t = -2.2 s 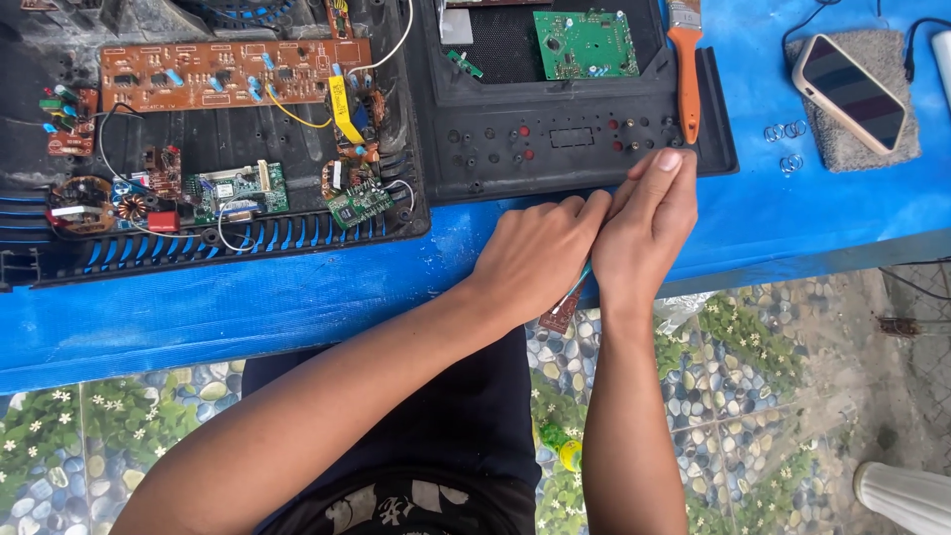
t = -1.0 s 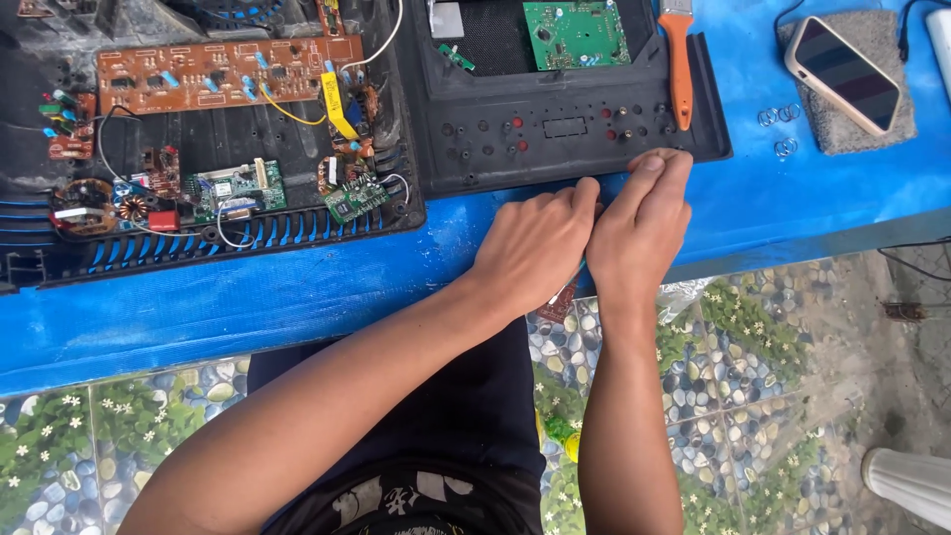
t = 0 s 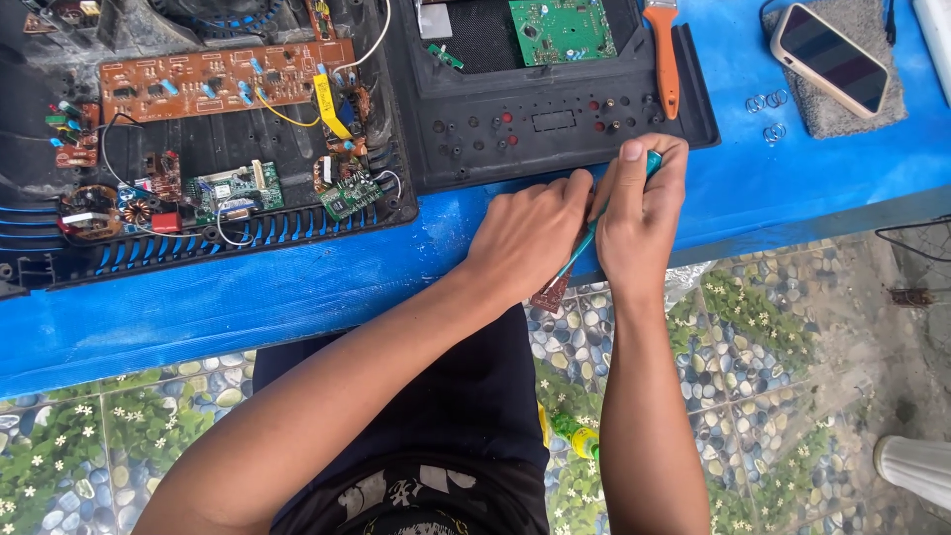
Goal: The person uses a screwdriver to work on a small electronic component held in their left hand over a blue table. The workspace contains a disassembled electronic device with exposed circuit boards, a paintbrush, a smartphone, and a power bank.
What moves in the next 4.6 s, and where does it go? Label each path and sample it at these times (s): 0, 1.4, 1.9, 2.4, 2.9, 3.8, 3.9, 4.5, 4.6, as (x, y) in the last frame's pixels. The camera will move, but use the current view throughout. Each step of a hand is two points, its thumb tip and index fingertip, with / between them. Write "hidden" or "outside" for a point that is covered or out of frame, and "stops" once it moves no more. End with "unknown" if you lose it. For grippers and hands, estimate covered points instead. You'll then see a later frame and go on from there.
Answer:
teal screwdriver: (596, 229) (601, 222) (616, 248) (629, 310) (618, 318) (593, 248) stops
left hand: (572, 202)/(573, 200) (573, 197)/(570, 196) (577, 201)/(570, 200) (589, 199)/(570, 194) (582, 197)/(574, 179) (569, 199)/(569, 201) stops
right hand: (644, 147)/(617, 151) (668, 154)/(626, 164) (716, 196)/(679, 179) (737, 344)/(667, 318) (699, 369)/(652, 326) (689, 170)/(670, 158) (686, 168)/(666, 156) (674, 165)/(653, 155) (673, 161)/(648, 154)

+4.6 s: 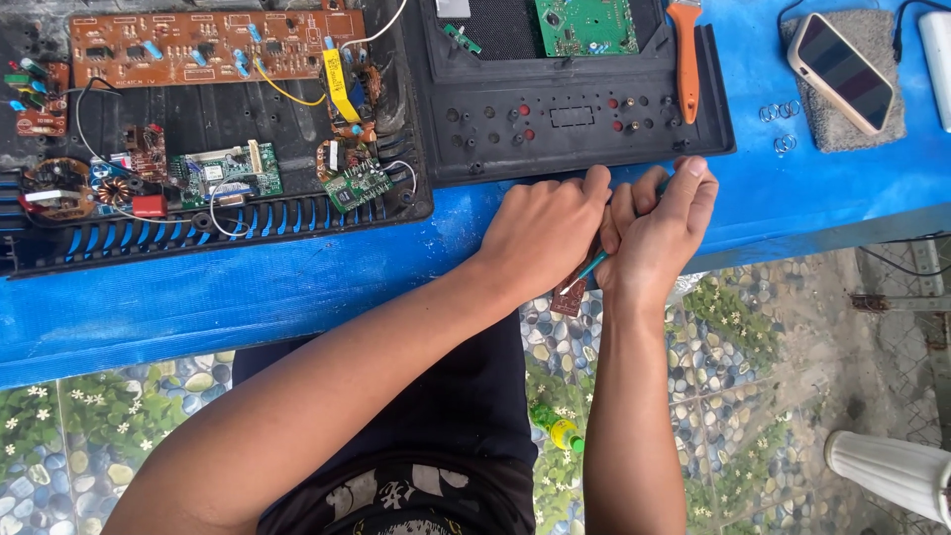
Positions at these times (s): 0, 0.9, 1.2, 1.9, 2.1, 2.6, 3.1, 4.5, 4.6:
teal screwdriver: (603, 256) (609, 259) (631, 255) (623, 263) (624, 252) (601, 259) (604, 251) (616, 250) (619, 262)
left hand: (584, 205)/(587, 204) (588, 200)/(593, 192) (590, 198)/(592, 180) (604, 196)/(594, 180) (605, 197)/(594, 181) (594, 198)/(591, 186) (592, 198)/(591, 188) (596, 197)/(595, 178) (595, 199)/(596, 179)
right hand: (701, 171)/(673, 162) (706, 169)/(681, 162) (697, 183)/(686, 193) (690, 185)/(678, 186) (678, 181)/(669, 169) (677, 151)/(642, 142) (671, 156)/(640, 145) (694, 163)/(652, 173) (693, 162)/(652, 180)

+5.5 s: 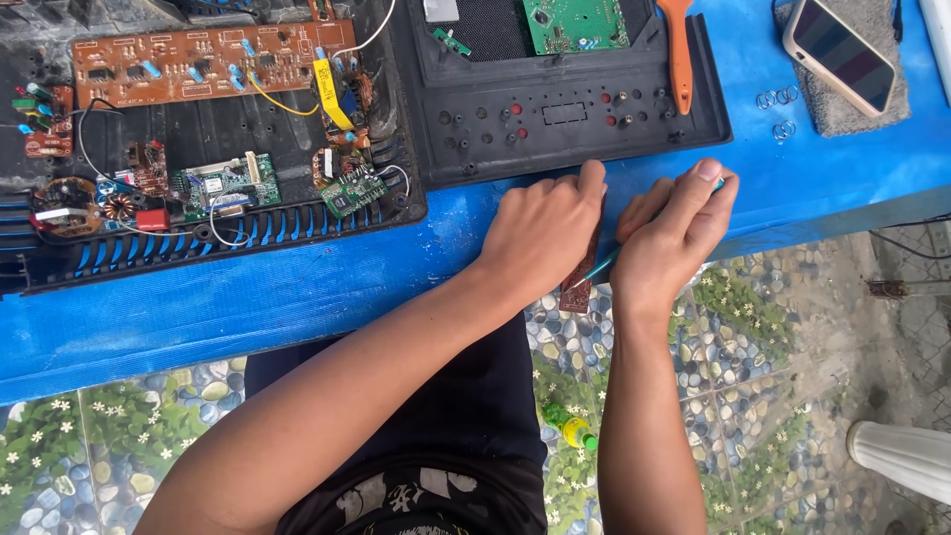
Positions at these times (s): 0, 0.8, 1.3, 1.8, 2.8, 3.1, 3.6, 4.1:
teal screwdriver: (618, 253) (724, 286) (616, 333) (605, 323) (612, 335) (610, 332) (600, 323) (606, 323)
left hand: (585, 197)/(588, 176) (598, 190)/(582, 182) stops
right hand: (711, 170)/(674, 183) (672, 258)/(693, 253) (578, 314)/(585, 297) (593, 302)/(588, 297) (578, 313)/(590, 297) (576, 308)/(583, 300) (582, 301)/(586, 301) (582, 301)/(588, 303)

